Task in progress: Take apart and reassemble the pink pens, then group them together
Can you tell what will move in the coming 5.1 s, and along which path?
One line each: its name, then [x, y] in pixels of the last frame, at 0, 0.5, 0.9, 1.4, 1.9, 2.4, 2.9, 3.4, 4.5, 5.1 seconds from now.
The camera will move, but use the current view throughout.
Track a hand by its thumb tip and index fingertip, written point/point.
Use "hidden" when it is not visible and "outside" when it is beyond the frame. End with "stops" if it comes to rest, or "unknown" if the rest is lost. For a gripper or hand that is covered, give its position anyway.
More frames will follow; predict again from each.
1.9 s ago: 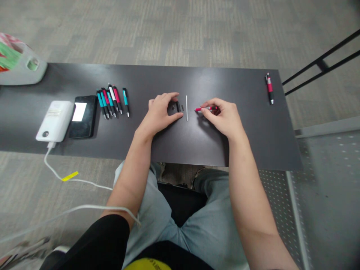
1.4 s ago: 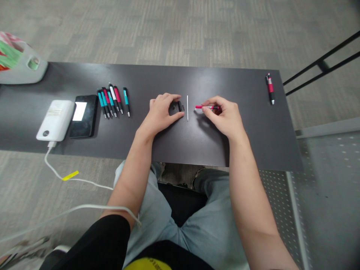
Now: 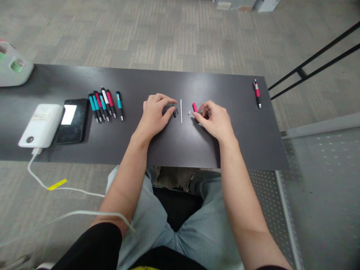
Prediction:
pink pen (barrel): [196, 110] [200, 103] [207, 95] [196, 107] [195, 107] [196, 108] [186, 105] [165, 89] [175, 108] [179, 111]
white ink refill: [181, 111] [181, 111] [181, 111] [181, 111] [181, 111] [181, 111] [181, 111] [184, 108] [195, 107] [202, 108]
small white click piece: [189, 113] [189, 113] [185, 102] [185, 99] [187, 103] hidden hidden hidden hidden hidden
left hand: [176, 110]/[180, 104] [190, 117]/[194, 118] [186, 102]/[186, 98] [186, 98]/[180, 93] [189, 103]/[184, 98] [190, 109]/[184, 100] [197, 109]/[185, 103] [173, 89]/[167, 82] [183, 109]/[183, 106] [190, 113]/[186, 112]
right hand: [193, 114]/[199, 113] [197, 107]/[203, 110] [201, 100]/[205, 98] [192, 112]/[196, 110] [193, 112]/[196, 110] [195, 111]/[196, 110] [186, 114]/[189, 111] [183, 115]/[189, 118] [200, 110]/[204, 110] [196, 110]/[202, 109]

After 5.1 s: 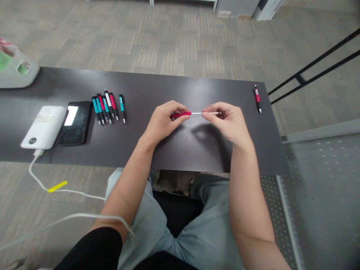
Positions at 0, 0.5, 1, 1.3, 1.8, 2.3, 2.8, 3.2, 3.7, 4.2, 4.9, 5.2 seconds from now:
pink pen (barrel): [181, 115] [181, 108] [181, 108] [171, 107] [167, 110] [166, 113] [167, 113] [167, 109] [164, 108] [163, 108] [164, 110] [166, 112]
white ink refill: [204, 113] [195, 101] [189, 99] [182, 99] [175, 103] [179, 103] [179, 105] [178, 101] [175, 98] [173, 98] [176, 101] [179, 105]
black pen grip: [175, 115] [175, 115] [175, 115] [175, 115] [175, 115] [175, 115] [175, 115] [175, 115] [175, 115] [178, 113] [200, 99] [201, 96]
small pen spring: [179, 115] [179, 115] [179, 115] [179, 115] [185, 112] [194, 99] [189, 103] [187, 98] [182, 94] [180, 95] [183, 100] [187, 103]
left hand: [191, 116]/[188, 116] [190, 108]/[185, 107] [191, 109]/[185, 107] [180, 108]/[176, 108] [173, 112]/[172, 111] [175, 112]/[175, 112] [178, 113]/[176, 112] [176, 110]/[173, 110] [172, 108]/[170, 107] [169, 108]/[169, 107] [171, 111]/[172, 110] [174, 112]/[174, 112]
right hand: [198, 114]/[203, 113] [189, 101]/[191, 106] [182, 103]/[184, 105] [177, 111]/[177, 105] [177, 114]/[186, 112] [190, 95]/[199, 98] [184, 99]/[193, 97] [172, 116]/[179, 103] [179, 119]/[177, 116] [180, 117]/[177, 114] [194, 99]/[201, 99] [196, 96]/[203, 91]

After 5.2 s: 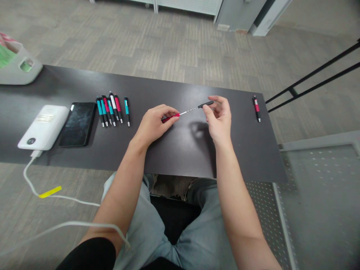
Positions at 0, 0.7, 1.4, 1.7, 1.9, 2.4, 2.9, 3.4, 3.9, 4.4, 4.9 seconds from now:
pink pen (barrel): [171, 117] [172, 117] [175, 118] [175, 118] [177, 118] [178, 116] [180, 117] [178, 116] [179, 115] [170, 107] [167, 109]
black pen grip: [206, 104] [190, 113] [187, 117] [186, 116] [187, 119] [188, 116] [186, 116] [187, 116] [186, 116] [179, 104] [175, 105]
silver pen tip: [172, 125] [172, 125] [172, 125] [172, 125] [172, 125] [172, 125] [172, 125] [172, 125] [172, 125] [172, 125] [182, 118]
left hand: [179, 118]/[178, 117] [180, 118]/[179, 118] [182, 119]/[180, 119] [182, 119]/[180, 119] [184, 121]/[181, 118] [182, 118]/[180, 118] [180, 115]/[180, 119] [179, 116]/[179, 119] [178, 115]/[179, 117] [170, 109]/[172, 110] [168, 110]/[170, 110]
right hand: [201, 104]/[207, 99] [189, 112]/[190, 109] [184, 112]/[193, 123] [184, 114]/[191, 119] [183, 113]/[194, 125] [185, 110]/[195, 123] [183, 110]/[193, 123] [183, 109]/[193, 123] [183, 107]/[194, 124] [180, 112]/[187, 120] [180, 119]/[182, 120]

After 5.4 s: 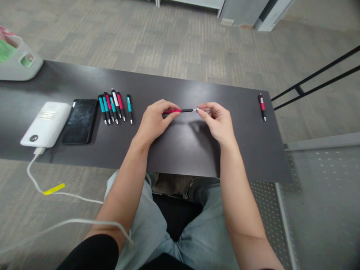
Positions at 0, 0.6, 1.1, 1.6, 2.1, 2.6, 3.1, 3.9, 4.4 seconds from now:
pink pen (barrel): [177, 111] [179, 112] [181, 114] [183, 114] [182, 112] [182, 113] [182, 105] [181, 103] [197, 110]
black pen grip: [187, 110] [189, 112] [191, 112] [192, 112] [192, 111] [192, 112] [185, 97] [172, 94] hidden
silver pen tip: [196, 110] [197, 112] [198, 111] [199, 111] [195, 104] [192, 98] [188, 91] [165, 84] hidden
left hand: [178, 113]/[179, 112] [181, 113]/[182, 114] [183, 115]/[183, 115] [185, 116]/[183, 116] [182, 114]/[183, 114] [181, 113]/[183, 113] [186, 109]/[182, 108] [186, 104]/[180, 104] [193, 115]/[185, 114]
right hand: [194, 110]/[197, 109] [191, 106]/[198, 117] [191, 104]/[200, 115] [194, 103]/[201, 114] [194, 102]/[200, 114] [193, 103]/[200, 118] [179, 119]/[189, 117] [182, 126]/[186, 116] [193, 109]/[195, 108]

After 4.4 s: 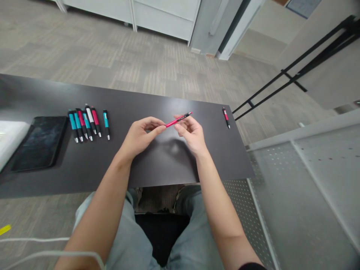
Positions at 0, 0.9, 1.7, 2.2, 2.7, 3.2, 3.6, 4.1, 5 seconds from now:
pink pen (barrel): [173, 122] [225, 115] stops
pink pen: [96, 121] [96, 121] [96, 121] [96, 121] [95, 124] [172, 111] [179, 119] [174, 129] [178, 124]
left hand: [170, 127]/[164, 126] [167, 129]/[167, 131] [172, 129]/[171, 131] [177, 132]/[174, 137] [179, 135]/[171, 139] [181, 133]/[178, 122] [174, 115]/[175, 115] [160, 110]/[166, 112] [160, 102]/[164, 110]
right hand: [170, 122]/[172, 121] [224, 117]/[228, 119] [176, 107]/[180, 107] [102, 110]/[101, 104] [99, 112]/[95, 107] [179, 100]/[189, 98] [191, 112]/[189, 111] [169, 131]/[170, 138] [170, 122]/[166, 128]

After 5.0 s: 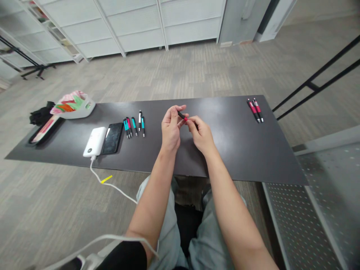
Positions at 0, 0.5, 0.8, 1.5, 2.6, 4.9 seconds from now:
pink pen: [186, 119] [187, 123] [184, 122] [190, 121] [179, 124] [177, 121]
left hand: [173, 104]/[180, 111] [173, 108]/[178, 111] [175, 109]/[177, 112] [174, 117]/[176, 117] [182, 110]/[186, 114] [173, 109]/[181, 113]
right hand: [184, 120]/[184, 126] [182, 122]/[183, 122] [180, 122]/[182, 124] [185, 122]/[191, 122] [178, 120]/[180, 130] [179, 118]/[178, 126]

